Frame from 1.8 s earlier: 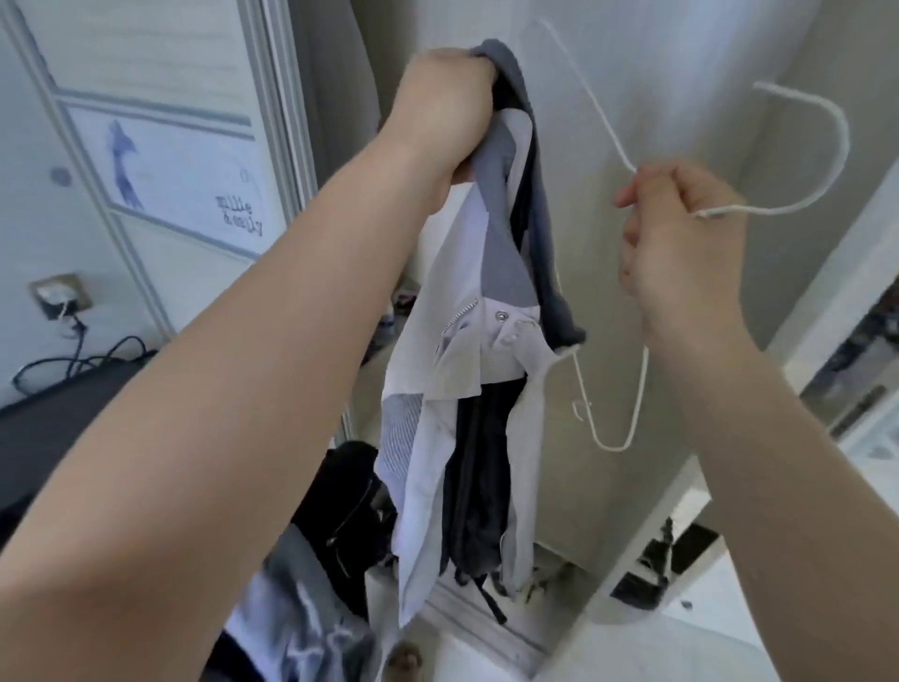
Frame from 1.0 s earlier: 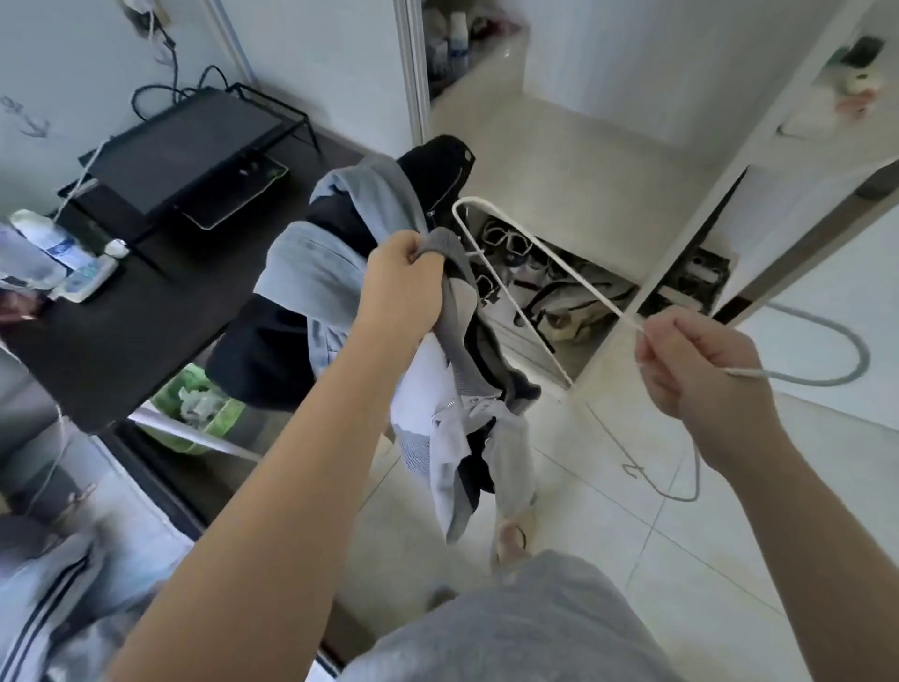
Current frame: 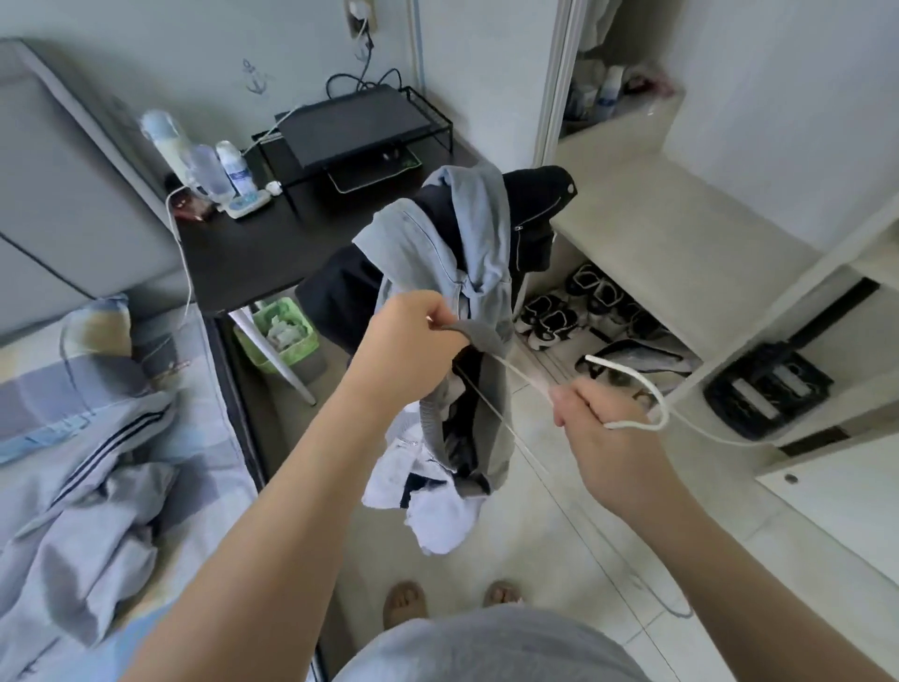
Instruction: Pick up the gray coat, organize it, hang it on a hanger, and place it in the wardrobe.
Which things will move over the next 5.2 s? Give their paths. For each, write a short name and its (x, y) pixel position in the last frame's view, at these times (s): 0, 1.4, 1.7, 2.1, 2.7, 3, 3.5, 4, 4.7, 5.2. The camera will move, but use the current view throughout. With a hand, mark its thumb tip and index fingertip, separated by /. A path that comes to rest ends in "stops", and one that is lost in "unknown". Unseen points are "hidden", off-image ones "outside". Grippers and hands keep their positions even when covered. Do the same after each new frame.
gray coat with ribbed collar: (447, 436) (520, 493) (519, 512) (507, 480) (482, 444) (464, 470) (479, 482) (499, 462) (524, 456) (527, 460)
white wire hanger: (555, 415) (613, 373) (587, 372) (545, 332) (508, 310) (473, 345) (452, 362) (524, 371) (542, 342) (547, 368)
left hand: (453, 334)/(447, 344) (547, 380)/(545, 387) (537, 395)/(537, 404) (496, 361)/(502, 380) (468, 345)/(480, 354) (424, 370)/(441, 377) (412, 410)/(429, 429) (480, 397)/(488, 406) (485, 375)/(495, 382) (422, 336)/(429, 348)
right hand: (554, 393)/(566, 431) (611, 319)/(611, 365) (599, 336)/(578, 373) (540, 425)/(527, 393) (534, 447)/(535, 457) (573, 420)/(590, 426) (600, 362)/(622, 366) (550, 372)/(560, 376) (532, 358)/(562, 376) (556, 351)/(557, 377)

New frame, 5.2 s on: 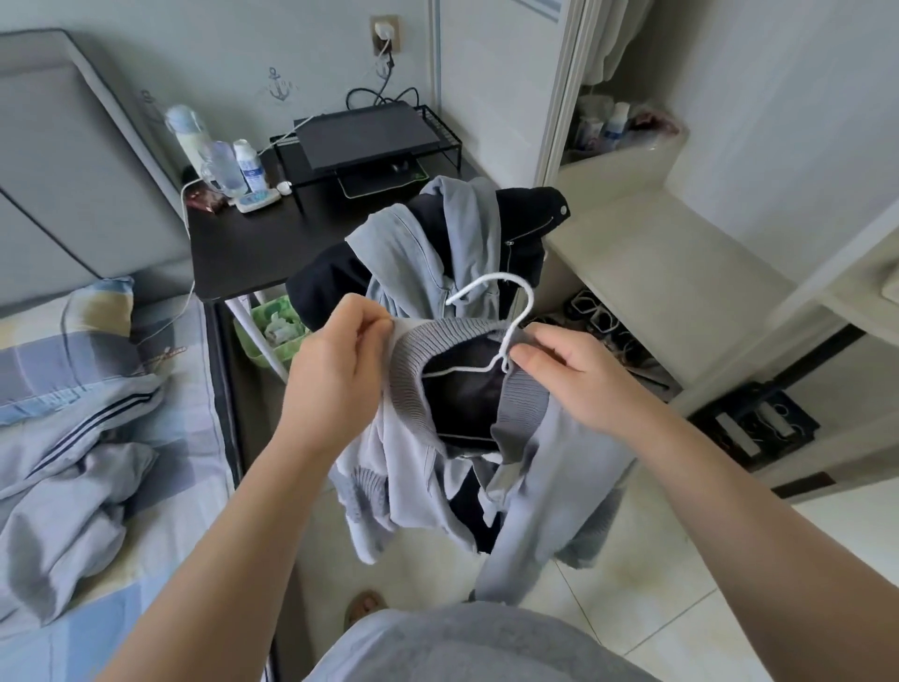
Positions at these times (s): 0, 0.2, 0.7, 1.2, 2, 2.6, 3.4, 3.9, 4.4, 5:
gray coat with ribbed collar: (471, 450) (477, 452) (464, 445) (435, 433) (438, 411) (446, 431) (468, 441) (467, 432) (467, 435) (494, 449)
white wire hanger: (499, 363) (502, 354) (482, 354) (415, 314) (389, 324) (415, 320) (551, 321) (581, 329) (579, 325) (573, 339)
left hand: (381, 321)/(386, 333) (397, 331)/(396, 344) (398, 343)/(413, 353) (353, 332)/(367, 327) (334, 343)/(347, 348) (353, 339)/(361, 352) (398, 392)/(386, 343) (305, 346)/(327, 343) (303, 350)/(315, 343) (384, 364)/(388, 389)
right hand: (511, 349)/(509, 374) (520, 335)/(549, 367) (544, 345)/(546, 356) (596, 378)/(592, 386) (602, 368)/(604, 352) (573, 345)/(566, 354) (525, 331)/(558, 361) (560, 343)/(593, 367) (555, 332)/(578, 363) (549, 350)/(569, 384)

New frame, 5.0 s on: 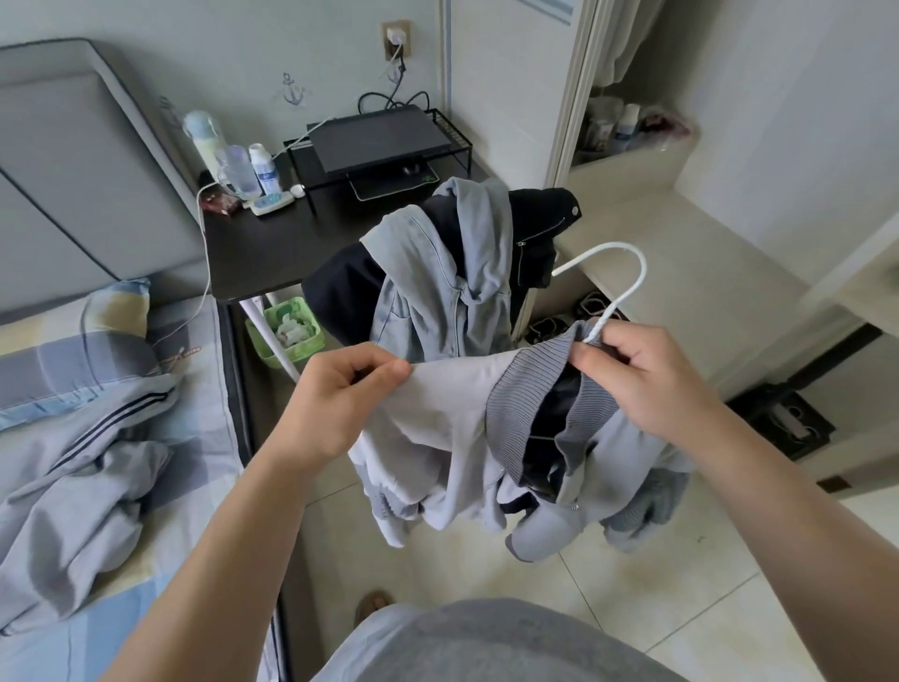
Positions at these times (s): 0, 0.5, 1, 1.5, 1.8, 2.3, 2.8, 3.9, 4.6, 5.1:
gray coat with ribbed collar: (513, 443) (491, 444) (511, 419) (634, 381) (687, 284) (703, 91) outside outside outside outside
white wire hanger: (591, 335) (558, 331) (514, 294) (678, 251) (753, 98) outside outside outside outside outside
left hand: (404, 359)/(407, 384) (367, 355)/(366, 369) (428, 325)/(437, 331) (596, 264)/(600, 264) (660, 227)/(667, 209) (709, 77)/(715, 67) outside outside outside outside
right hand: (567, 345)/(587, 378) (535, 348)/(561, 374) (606, 361)/(647, 375) (730, 352)/(733, 377) (754, 223)/(758, 253) outside outside outside outside outside

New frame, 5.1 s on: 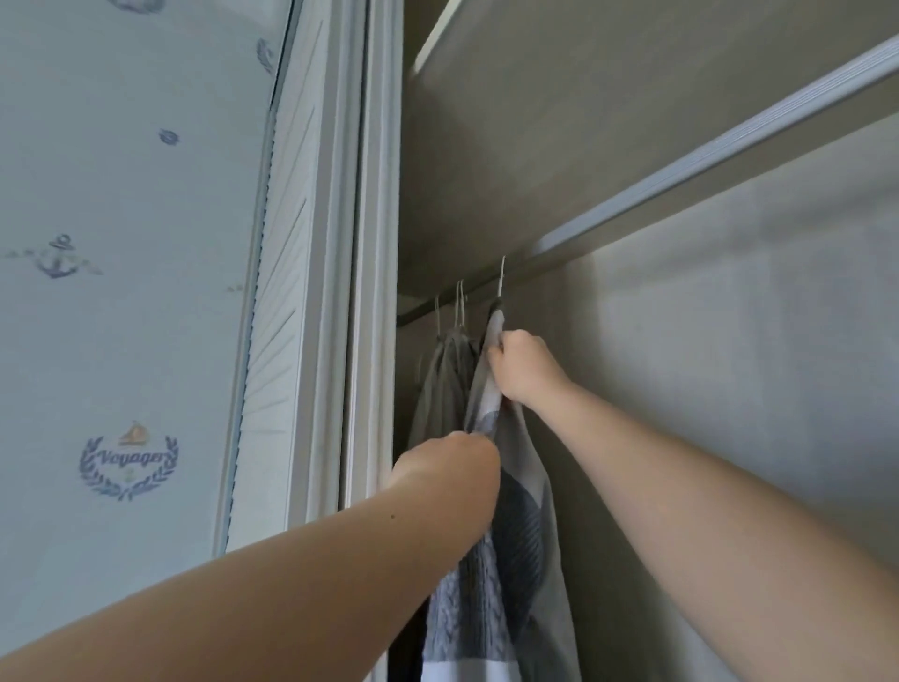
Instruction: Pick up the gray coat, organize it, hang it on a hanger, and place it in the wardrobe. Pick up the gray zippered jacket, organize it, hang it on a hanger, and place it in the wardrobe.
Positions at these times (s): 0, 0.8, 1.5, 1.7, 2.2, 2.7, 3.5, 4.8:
gray coat with ribbed collar: (508, 513) (513, 538) outside outside hidden hidden hidden hidden
white wire hanger: (500, 288) (471, 303) (471, 303) hidden hidden hidden hidden hidden
left hand: (461, 483)/(469, 456) (498, 506)/(481, 457) unknown
right hand: (493, 344)/(501, 363) (493, 369)/(503, 338) unknown

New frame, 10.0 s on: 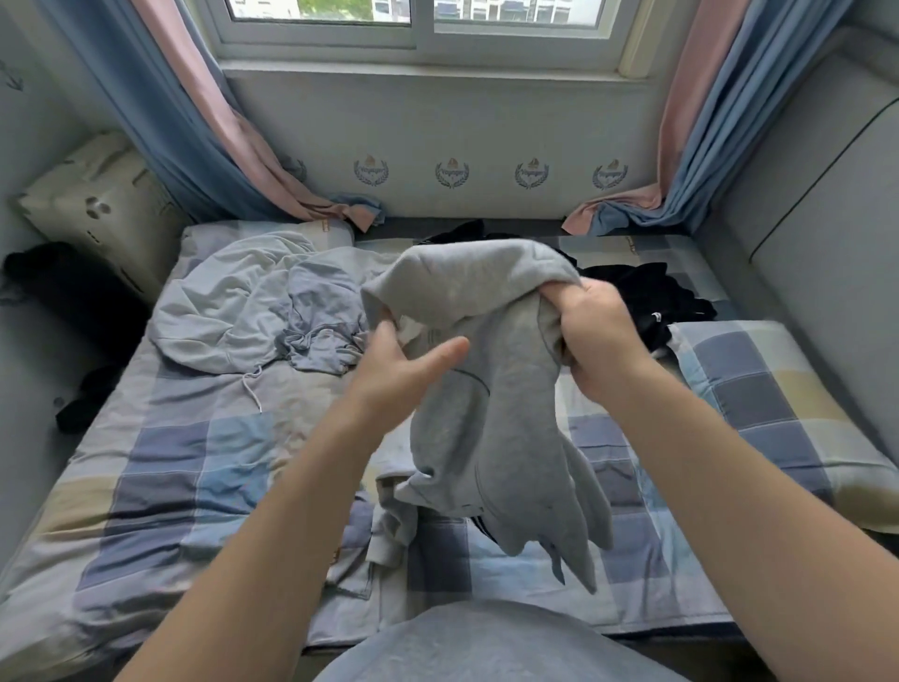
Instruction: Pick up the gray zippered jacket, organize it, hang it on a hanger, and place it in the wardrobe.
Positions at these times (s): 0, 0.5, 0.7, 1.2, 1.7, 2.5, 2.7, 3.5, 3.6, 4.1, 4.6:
gray zippered jacket with striped sleeves: (492, 394) (502, 403) (474, 436) (446, 469) (510, 478) (529, 506) (522, 500) (504, 507) (503, 506) (482, 507) (486, 522)
left hand: (466, 339)/(430, 317) (480, 366)/(469, 401) (453, 342)/(447, 376) (404, 321)/(440, 340) (509, 488)/(506, 417) (475, 496)/(517, 458) (466, 512)/(492, 491) (483, 456)/(489, 447) (479, 449)/(481, 441) (434, 458)/(459, 433) (453, 444)/(450, 456)
right hand: (537, 280)/(522, 301) (529, 266)/(518, 254) (528, 371)/(524, 342) (511, 470)/(496, 465) (516, 400)/(494, 387) (540, 420)/(541, 425) (546, 392)/(534, 381) (560, 387)/(548, 372) (575, 387)/(566, 370) (535, 472)/(548, 472) (583, 494)/(567, 474)

